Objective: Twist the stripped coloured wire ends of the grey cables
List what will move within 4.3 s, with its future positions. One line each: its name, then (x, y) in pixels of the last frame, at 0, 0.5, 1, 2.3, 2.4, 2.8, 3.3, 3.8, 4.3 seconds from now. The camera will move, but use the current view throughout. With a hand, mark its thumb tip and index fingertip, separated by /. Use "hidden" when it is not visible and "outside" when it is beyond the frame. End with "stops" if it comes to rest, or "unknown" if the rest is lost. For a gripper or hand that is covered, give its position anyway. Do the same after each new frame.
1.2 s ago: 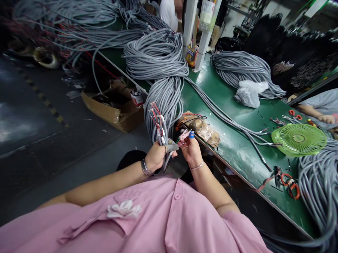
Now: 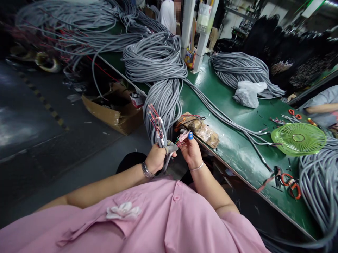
left hand: (176, 148)/(175, 151) (175, 148)/(175, 151) (175, 149)/(174, 153) (176, 157)/(175, 159) (176, 157)/(174, 159) (173, 152)/(173, 156) (175, 150)/(173, 154) (179, 148)/(176, 152) (178, 150)/(175, 154)
right hand: (190, 132)/(184, 134) (191, 133)/(184, 134) (192, 133)/(184, 134) (176, 151)/(177, 150) (176, 151)/(176, 150) (177, 149)/(177, 150) (192, 137)/(182, 142) (190, 132)/(182, 134) (193, 132)/(183, 136)

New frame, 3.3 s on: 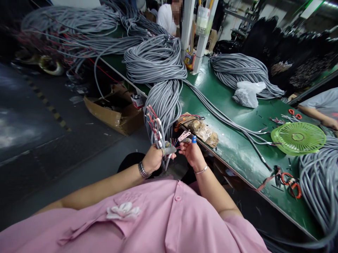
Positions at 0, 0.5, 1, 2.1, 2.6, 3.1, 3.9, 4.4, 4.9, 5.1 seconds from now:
right hand: (192, 136)/(182, 141) (189, 132)/(182, 134) (193, 131)/(183, 135) (191, 130)/(184, 134) (191, 131)/(182, 135) (180, 139)/(178, 142) (177, 145)/(178, 147) (188, 135)/(181, 139) (191, 130)/(183, 133) (193, 131)/(182, 135)

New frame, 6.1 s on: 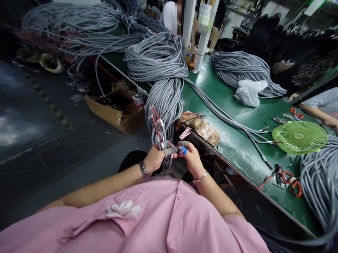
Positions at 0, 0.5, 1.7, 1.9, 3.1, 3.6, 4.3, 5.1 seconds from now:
left hand: (176, 150)/(175, 153) (175, 150)/(175, 153) (178, 146)/(177, 149) stops
right hand: (181, 149)/(180, 145) (177, 145)/(178, 148) (190, 132)/(183, 137) (190, 131)/(179, 133) (195, 130)/(182, 133) (191, 130)/(184, 133) (190, 130)/(185, 134) (179, 144)/(180, 143)

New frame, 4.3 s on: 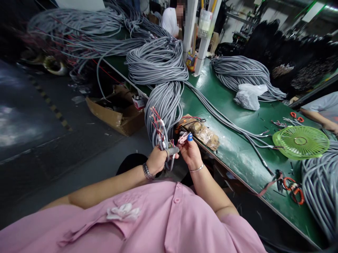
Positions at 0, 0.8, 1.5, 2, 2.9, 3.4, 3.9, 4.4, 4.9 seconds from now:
right hand: (190, 134)/(185, 138) (178, 148)/(178, 148) (178, 149)/(179, 150) (190, 141)/(183, 144) (194, 133)/(182, 137) (190, 134)/(183, 136) (190, 134)/(184, 137) (190, 134)/(184, 137) (187, 142)/(178, 147)

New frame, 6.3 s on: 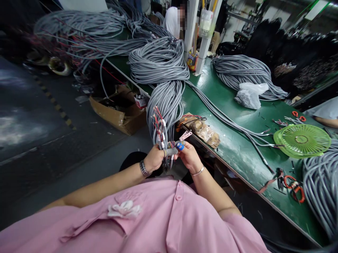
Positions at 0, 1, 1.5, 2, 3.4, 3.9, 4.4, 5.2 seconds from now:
left hand: (177, 151)/(176, 153) (179, 147)/(177, 146) (177, 146)/(175, 146) (178, 145)/(176, 146) (180, 145)/(179, 144) (179, 146)/(179, 147) (179, 146)/(176, 149) (176, 152)/(173, 155)
right hand: (178, 145)/(178, 148) (194, 131)/(185, 135) (193, 132)/(186, 135) (192, 129)/(184, 134) (191, 131)/(183, 135) (191, 130)/(184, 135) (192, 130)/(184, 135) (182, 149)/(179, 150)

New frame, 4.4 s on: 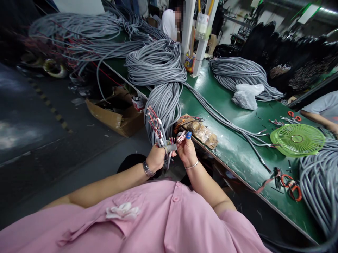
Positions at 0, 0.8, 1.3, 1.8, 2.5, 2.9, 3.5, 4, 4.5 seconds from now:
bundle of grey cables with stripped coloured ends: (160, 137) (157, 141) (159, 143) (140, 145) (139, 146) (142, 148) (119, 156) (157, 141) (157, 143)
left hand: (176, 147)/(174, 150) (173, 153)/(171, 156) (173, 158)/(172, 158) (154, 158)/(161, 151) (150, 162)/(154, 147) (152, 164)/(154, 152) (119, 146)/(122, 149) unknown
right hand: (189, 132)/(182, 136) (179, 150)/(177, 151) (179, 154)/(178, 156) (182, 162)/(180, 158) (153, 169)/(155, 161) (153, 168)/(156, 163) (174, 164)/(171, 159) (159, 168)/(157, 172) (172, 157)/(170, 154)

